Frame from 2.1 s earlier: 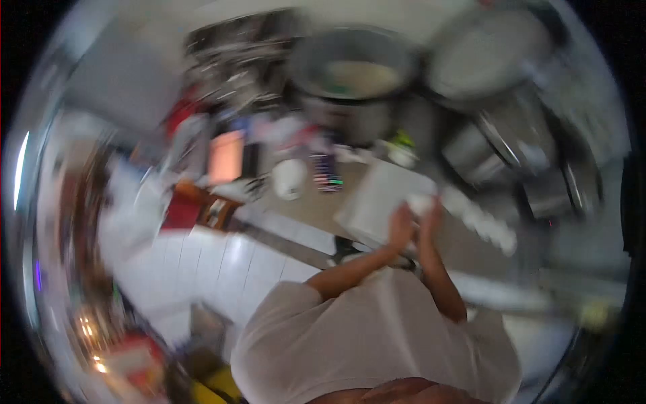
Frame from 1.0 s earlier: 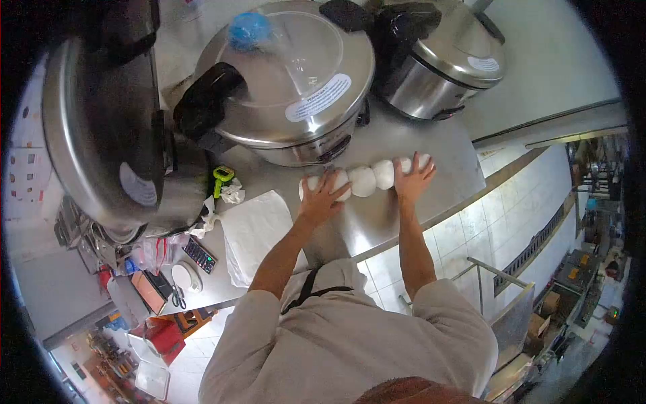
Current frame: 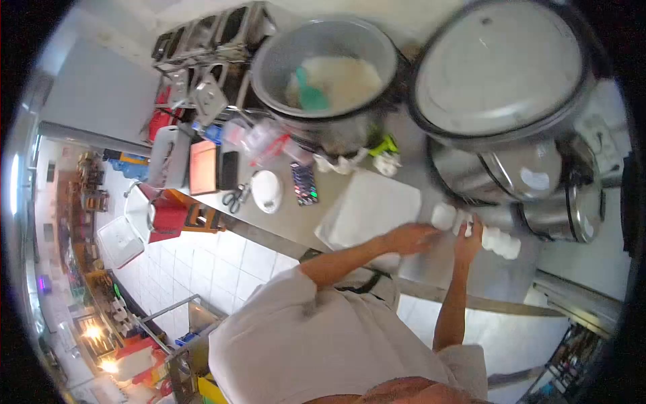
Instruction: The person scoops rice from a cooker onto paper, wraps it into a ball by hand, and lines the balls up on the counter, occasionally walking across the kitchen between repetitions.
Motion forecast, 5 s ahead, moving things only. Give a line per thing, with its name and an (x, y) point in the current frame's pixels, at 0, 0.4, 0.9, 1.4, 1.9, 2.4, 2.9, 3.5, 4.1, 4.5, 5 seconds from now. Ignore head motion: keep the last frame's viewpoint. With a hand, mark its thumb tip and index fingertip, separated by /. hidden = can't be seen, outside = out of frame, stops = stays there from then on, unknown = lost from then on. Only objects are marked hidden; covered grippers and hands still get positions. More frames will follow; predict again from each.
teal rice scoop: (310, 94) (310, 94) (318, 103) (316, 105) (346, 78) (322, 120) (305, 116) (314, 118) (333, 116) (326, 82) (373, 187)
left hand: (429, 246)/(438, 233) (275, 176)/(279, 174) (256, 135)/(261, 135) (258, 118)/(250, 98) (281, 123)/(258, 93) (286, 129)/(259, 96) (283, 127)/(261, 94) (287, 130)/(262, 97) (282, 127)/(253, 96) (272, 130)/(253, 106) (337, 234)/(338, 211)
right hand: (466, 221)/(474, 215) (293, 73)/(291, 70) (299, 74)/(313, 65) (307, 80)/(313, 79) (343, 69)/(348, 66) (318, 96)/(330, 102) (304, 103)/(315, 106) (316, 104)/(323, 107) (319, 108)/(331, 110) (316, 73)/(321, 85) (379, 213)/(368, 214)

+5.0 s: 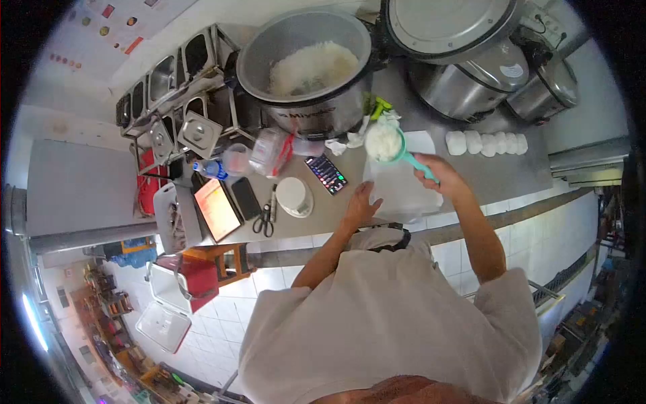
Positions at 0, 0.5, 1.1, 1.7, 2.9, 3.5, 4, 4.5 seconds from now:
teal rice scoop: (389, 145) (398, 171) (397, 113) (301, 70) stops
left hand: (381, 201)/(371, 181) (392, 205)/(382, 171) (388, 210)/(392, 199) (389, 205)/(389, 198) (401, 203)/(404, 198) (414, 206)/(412, 200) (415, 201)/(417, 196) (418, 203)/(420, 198)
right hand: (418, 152)/(407, 159) (426, 188)/(422, 174) (410, 152)/(415, 133) (406, 192)/(404, 180) (425, 199)/(428, 192) (428, 194)/(429, 192) (444, 207)/(445, 199) (434, 203)/(433, 198)

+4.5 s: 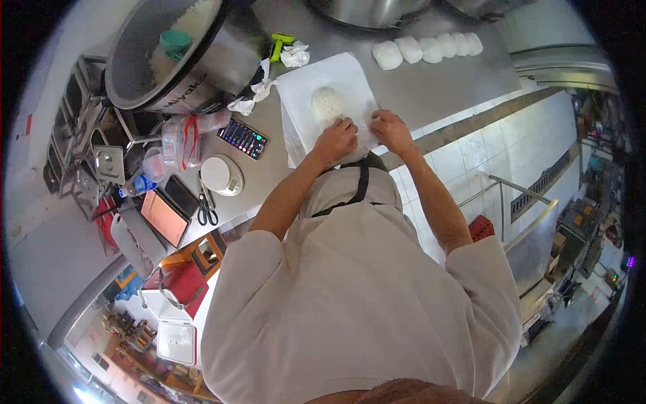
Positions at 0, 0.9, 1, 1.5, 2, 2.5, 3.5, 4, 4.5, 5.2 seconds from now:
wrapped rice ball: (326, 103) (326, 103) (326, 103) (326, 103) (326, 103) (317, 92) (318, 101) (319, 103) (326, 107) (425, 71)
left hand: (354, 138)/(355, 132) (332, 124)/(327, 120) (317, 120)/(311, 119) (304, 130)/(295, 129) (310, 104)/(297, 103) (321, 96)/(316, 89) (304, 127)/(305, 112) (310, 123)/(309, 117) (317, 113)/(319, 101) (405, 85)/(388, 75)
right hand: (376, 132)/(374, 127) (361, 107)/(362, 100) (360, 95)/(363, 90) (331, 137)/(325, 112) (331, 134)/(325, 109) (334, 135)/(328, 110) (349, 106)/(342, 91) (344, 106)/(341, 102) (345, 96)/(341, 94) (395, 67)/(387, 73)

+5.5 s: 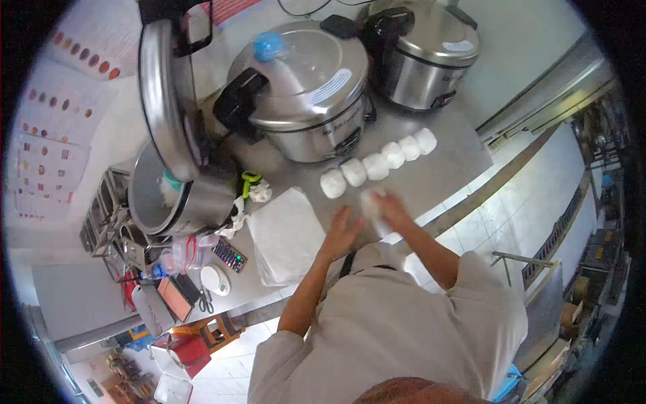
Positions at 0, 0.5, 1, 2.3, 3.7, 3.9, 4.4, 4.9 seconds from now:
teal rice scoop: (172, 180) (172, 180) (172, 180) (183, 174) (183, 212) (186, 210) (194, 201) (175, 190)
wrapped rice ball: (372, 203) (440, 134) (427, 140) stops
left hand: (359, 223)/(347, 207) (303, 268)/(292, 256) (223, 269)/(212, 261) (179, 231)/(156, 233) (188, 233)/(162, 235) (185, 233)/(157, 235) (175, 233)/(148, 236) (209, 270)/(193, 262)
right hand: (376, 189)/(386, 187) (439, 130)/(445, 123) (235, 237)/(235, 234) (183, 170)/(185, 165) (177, 210)/(180, 207) (175, 204)/(181, 201) (181, 204)/(187, 199) (161, 209)/(169, 216)

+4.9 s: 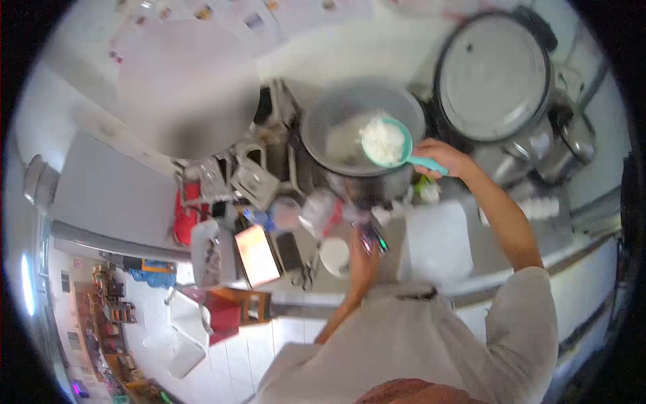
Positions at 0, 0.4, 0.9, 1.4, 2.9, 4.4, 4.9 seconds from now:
teal rice scoop: (390, 143) (451, 228) (434, 240) (369, 129) (378, 148) stops
left hand: (373, 242)/(358, 226) (431, 267)/(420, 238) (428, 272)/(419, 238) (432, 268)/(435, 263) (426, 246)/(417, 257) (435, 246)/(438, 232) (420, 245)/(422, 238)
right hand: (412, 151)/(414, 163) (468, 239)/(468, 227) (455, 256)/(454, 242) (408, 156)/(402, 136) (444, 269)/(444, 254) (450, 256)/(447, 237) (454, 236)/(452, 229)

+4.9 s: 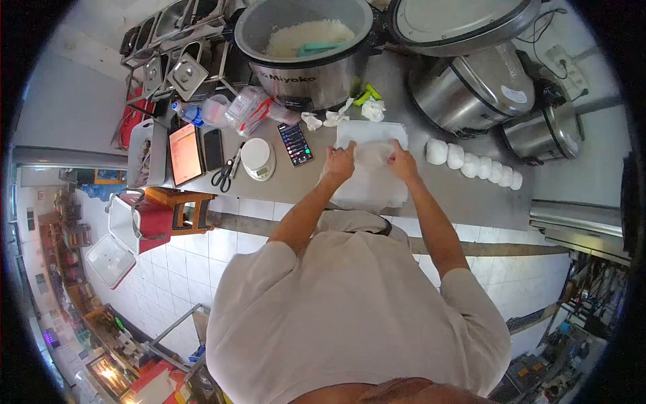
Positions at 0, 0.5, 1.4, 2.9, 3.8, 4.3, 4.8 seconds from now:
wrapped rice ball: (371, 155) (371, 159) (441, 225) hidden hidden hidden hidden
left hand: (348, 162)/(352, 155) (354, 168)/(355, 163) (435, 219)/(437, 210) (549, 260)/(549, 254) (563, 321)/(562, 320) (565, 325)/(564, 324) (569, 341)/(569, 340)
right hand: (390, 162)/(389, 155) (385, 171)/(388, 162) (467, 226)/(453, 228) (546, 325)/(544, 325) (532, 351)/(531, 349) (550, 356)/(549, 355) (547, 358)/(546, 358)

